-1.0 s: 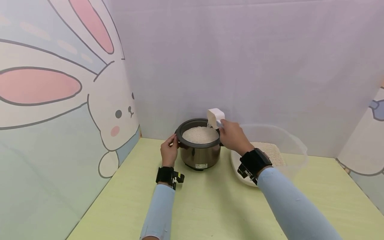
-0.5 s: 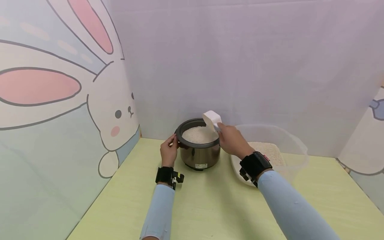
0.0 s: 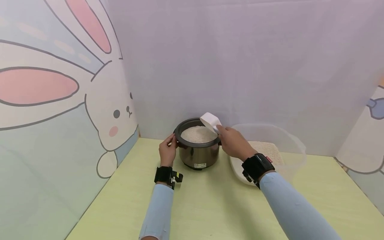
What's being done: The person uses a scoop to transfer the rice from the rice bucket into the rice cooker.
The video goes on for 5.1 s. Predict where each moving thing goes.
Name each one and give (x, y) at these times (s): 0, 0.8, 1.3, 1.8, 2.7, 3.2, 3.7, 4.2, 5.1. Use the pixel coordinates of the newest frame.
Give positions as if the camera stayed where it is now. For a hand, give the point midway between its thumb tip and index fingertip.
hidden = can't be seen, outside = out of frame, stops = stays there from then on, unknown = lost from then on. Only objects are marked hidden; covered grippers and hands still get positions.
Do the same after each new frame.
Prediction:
white plastic rice scoop: (211, 122) (245, 125) (255, 135) (253, 151) (250, 145) (255, 135) (251, 121) (230, 116) (216, 123)
right hand: (220, 131) (253, 135) (262, 145) (261, 156) (262, 145) (268, 136) (259, 126) (240, 121) (223, 127)

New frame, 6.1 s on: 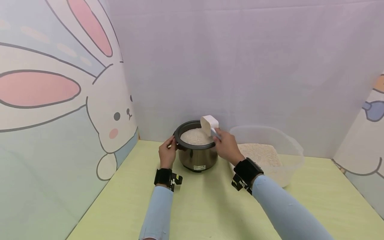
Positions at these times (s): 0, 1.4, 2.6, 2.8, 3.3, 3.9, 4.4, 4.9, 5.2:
white plastic rice scoop: (210, 125) (205, 124) (206, 127) (212, 120) (231, 124) (230, 138) (224, 158) (222, 170) (222, 169)
right hand: (216, 132) (214, 134) (219, 137) (222, 134) (231, 135) (233, 152) (227, 173) (224, 181) (226, 181)

